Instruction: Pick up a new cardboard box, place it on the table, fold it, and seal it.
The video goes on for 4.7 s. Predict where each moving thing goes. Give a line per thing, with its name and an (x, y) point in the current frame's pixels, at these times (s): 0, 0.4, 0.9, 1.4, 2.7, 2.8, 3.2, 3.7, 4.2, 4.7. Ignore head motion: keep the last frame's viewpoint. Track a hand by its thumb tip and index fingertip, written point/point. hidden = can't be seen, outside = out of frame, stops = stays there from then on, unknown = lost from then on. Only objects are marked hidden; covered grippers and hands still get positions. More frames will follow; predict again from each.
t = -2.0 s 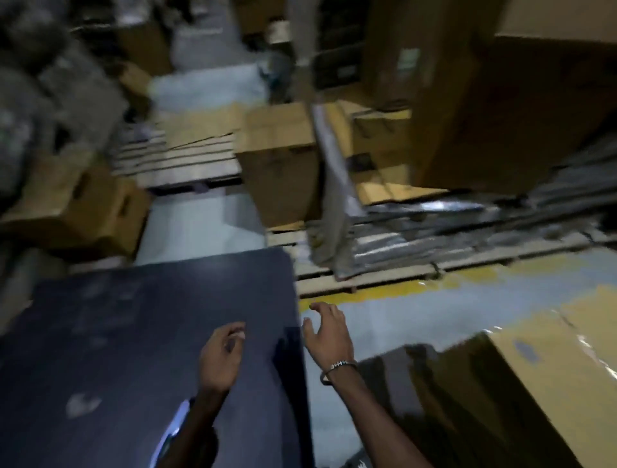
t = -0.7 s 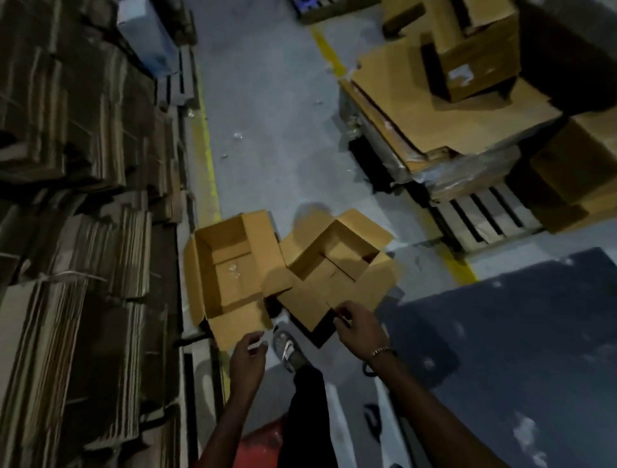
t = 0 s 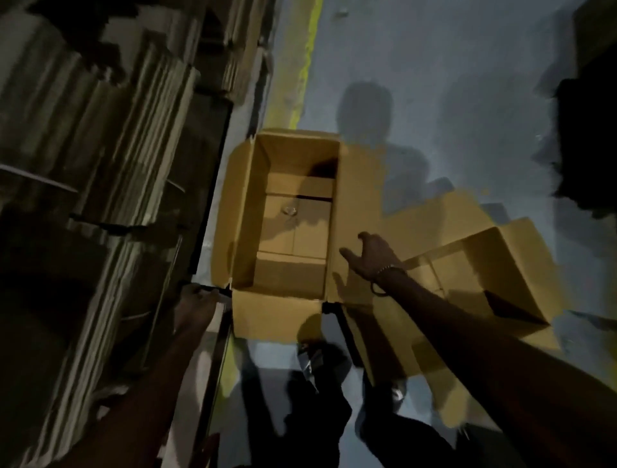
long brown cardboard box: (292, 230) (292, 230) (285, 203) outside hidden hidden hidden hidden hidden hidden
left hand: (217, 292)/(207, 292) (241, 272)/(230, 274) (192, 239)/(183, 231) (583, 126)/(503, 30) unknown
right hand: (341, 249)/(362, 239) (323, 226)/(346, 214) (353, 188)/(362, 192) unknown

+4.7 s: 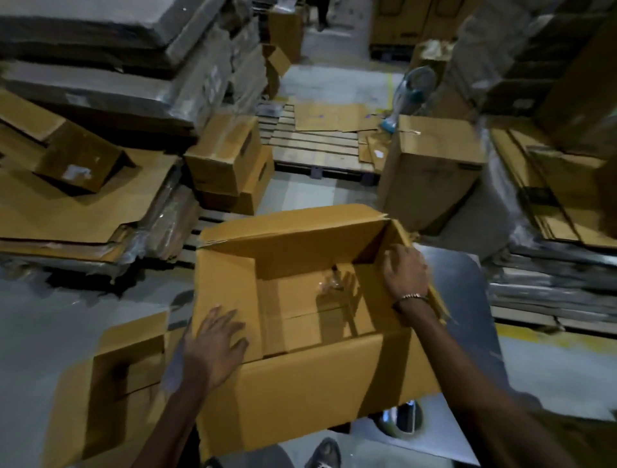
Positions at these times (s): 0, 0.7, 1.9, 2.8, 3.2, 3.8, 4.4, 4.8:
long brown cardboard box: (310, 318) (315, 318) (313, 315) (310, 305) (309, 301) (307, 294) (306, 292) (305, 290)
blue tape dispenser: (400, 417) (400, 417) (400, 417) (400, 417) (400, 417) (400, 417) (400, 417) (405, 390)
left hand: (252, 335)/(246, 323) (250, 319)/(206, 295) (221, 300)/(207, 275) unknown
right hand: (389, 253)/(391, 253) (445, 260)/(477, 250) (362, 287)/(393, 278) (477, 260)/(454, 293) unknown

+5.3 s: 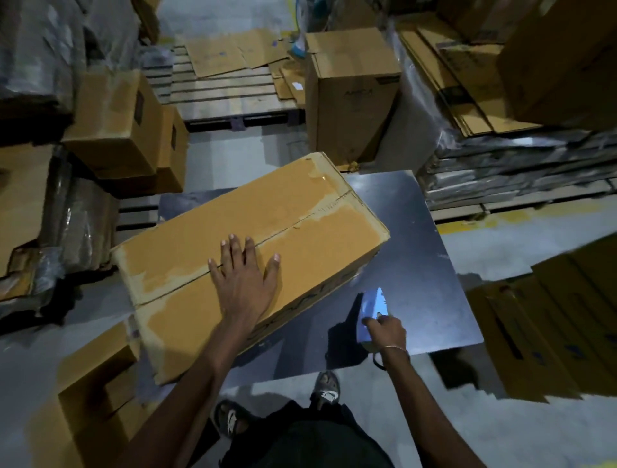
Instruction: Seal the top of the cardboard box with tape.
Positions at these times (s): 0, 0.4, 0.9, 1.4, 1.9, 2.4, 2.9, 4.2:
long brown cardboard box: (246, 261) (241, 260) (243, 264) (243, 264) (243, 264) (267, 242) (228, 249) (251, 243)
blue tape dispenser: (373, 314) (356, 275) (267, 279) (329, 199) (344, 197) (222, 236) (164, 268) (187, 270)
left hand: (274, 256)/(245, 238) (274, 259)/(266, 244) (257, 250)/(265, 255) (306, 181)/(312, 182) (288, 165)/(292, 167) (154, 274)/(155, 272) (126, 304)/(124, 302) (133, 294)/(142, 310)
right hand: (364, 322)/(368, 331) (367, 289)/(367, 303) (281, 286)/(301, 302) (344, 197)/(347, 218) (354, 192)/(362, 201) (209, 232)/(253, 230) (156, 261)/(208, 245) (167, 272)/(201, 253)

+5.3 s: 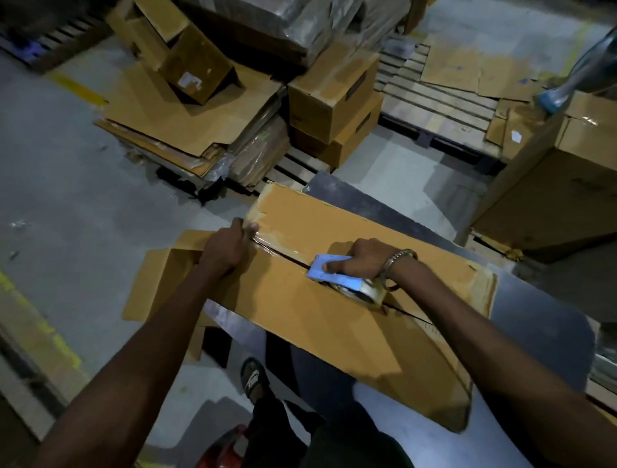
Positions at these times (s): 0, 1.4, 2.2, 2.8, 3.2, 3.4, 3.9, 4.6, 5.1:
long brown cardboard box: (357, 299) (348, 289) (368, 291) (362, 286) (365, 283) (369, 283) (377, 288) (394, 296) (366, 284)
blue tape dispenser: (344, 277) (445, 317) (543, 373) (540, 376) (559, 403) (533, 396) (507, 393) (516, 402) (508, 416)
left hand: (255, 222)/(242, 229) (426, 357)/(402, 295) (435, 360)/(411, 297) (482, 395)/(470, 331) (469, 386)/(472, 332) (471, 386)/(472, 332) (471, 384)/(472, 332) (457, 380)/(448, 332) (452, 380)/(448, 332)
right hand: (323, 265)/(354, 271) (429, 305)/(468, 320) (537, 360)/(557, 385) (535, 365)/(542, 386) (554, 392)/(574, 424) (530, 386)/(553, 419) (505, 372)/(516, 397) (504, 399)/(508, 414) (524, 339)/(475, 326)

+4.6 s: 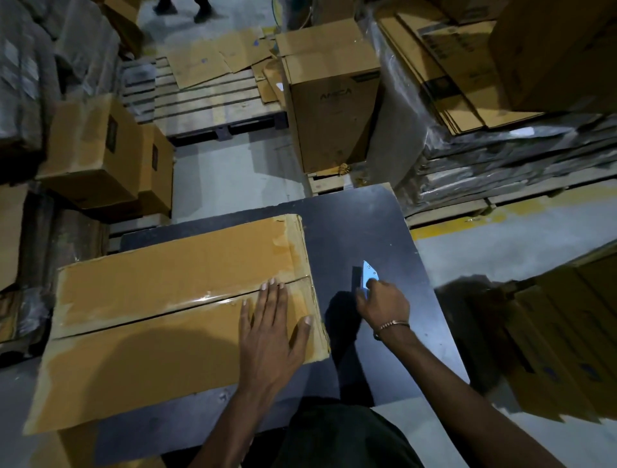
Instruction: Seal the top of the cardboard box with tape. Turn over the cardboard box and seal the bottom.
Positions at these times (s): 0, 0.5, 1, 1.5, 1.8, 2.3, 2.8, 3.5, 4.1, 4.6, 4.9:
long brown cardboard box: (181, 317) (167, 323) (148, 331) (140, 332) (136, 335) (157, 327) (103, 349) (131, 346) (175, 333) (167, 325) (167, 325)
blue tape dispenser: (371, 282) (374, 295) (374, 295) (374, 295) (374, 295) (374, 295) (374, 295) (374, 295) (377, 285) (343, 260) (322, 273)
left hand: (303, 317)/(278, 288) (301, 320)/(279, 287) (250, 322)/(232, 293) (142, 328)/(115, 306) (75, 322)/(39, 322) (39, 326)/(66, 330) (38, 329)/(57, 338) (236, 291)/(234, 262) (297, 236)/(276, 217) (303, 202)/(304, 218) (305, 241)/(306, 248)
right hand: (361, 288)/(371, 294) (311, 252)/(297, 264) (282, 271)/(311, 251) (264, 283)/(288, 253) (256, 282)/(292, 256) (89, 361)/(122, 315) (267, 277)/(313, 263) (278, 267)/(302, 276) (354, 298)/(369, 300) (350, 271)/(343, 268) (328, 280)/(327, 279)

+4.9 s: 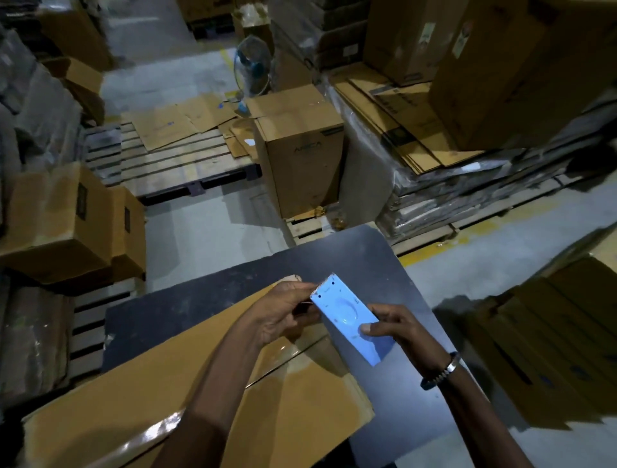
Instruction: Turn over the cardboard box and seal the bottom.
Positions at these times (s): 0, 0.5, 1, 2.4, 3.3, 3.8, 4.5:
long brown cardboard box: (202, 400) (202, 400) (221, 392) (188, 424) (195, 465) outside outside
blue tape dispenser: (351, 318) (326, 313) (315, 303) (366, 396) outside outside outside
left hand: (329, 290)/(329, 296) (292, 269)/(293, 272) (298, 276)/(291, 281) (321, 271)/(306, 272) (392, 348)/(374, 336) (409, 378)/(387, 349) (406, 382)/(382, 363)
right hand: (362, 325)/(355, 324) (326, 320)/(329, 327) (317, 287)/(328, 305) (366, 373)/(378, 403) (395, 450)/outside outside (400, 465)/outside

